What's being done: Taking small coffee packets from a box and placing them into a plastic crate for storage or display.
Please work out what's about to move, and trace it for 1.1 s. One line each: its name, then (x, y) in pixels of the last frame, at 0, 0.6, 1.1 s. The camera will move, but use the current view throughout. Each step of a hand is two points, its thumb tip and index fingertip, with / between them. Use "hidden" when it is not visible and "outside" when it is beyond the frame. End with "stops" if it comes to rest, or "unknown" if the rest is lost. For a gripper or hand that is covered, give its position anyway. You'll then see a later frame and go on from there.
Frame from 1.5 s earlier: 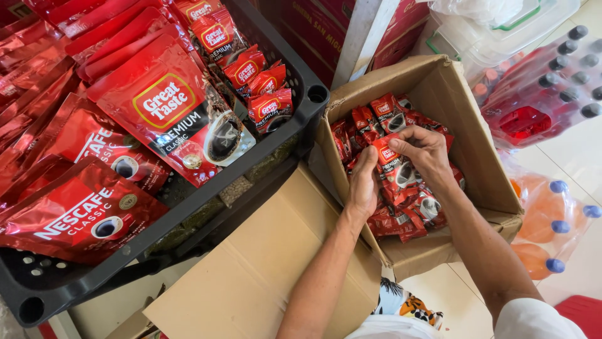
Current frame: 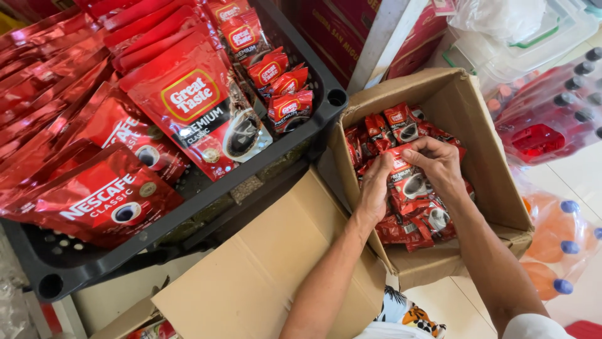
small red Great Taste coffee packets: (407, 176) (405, 169) (416, 144)
left hand: (389, 156)/(398, 149) (393, 150)/(397, 149) (311, 126)/(305, 107)
right hand: (405, 153)/(406, 153) (413, 148)/(414, 148) (436, 119)/(438, 119)

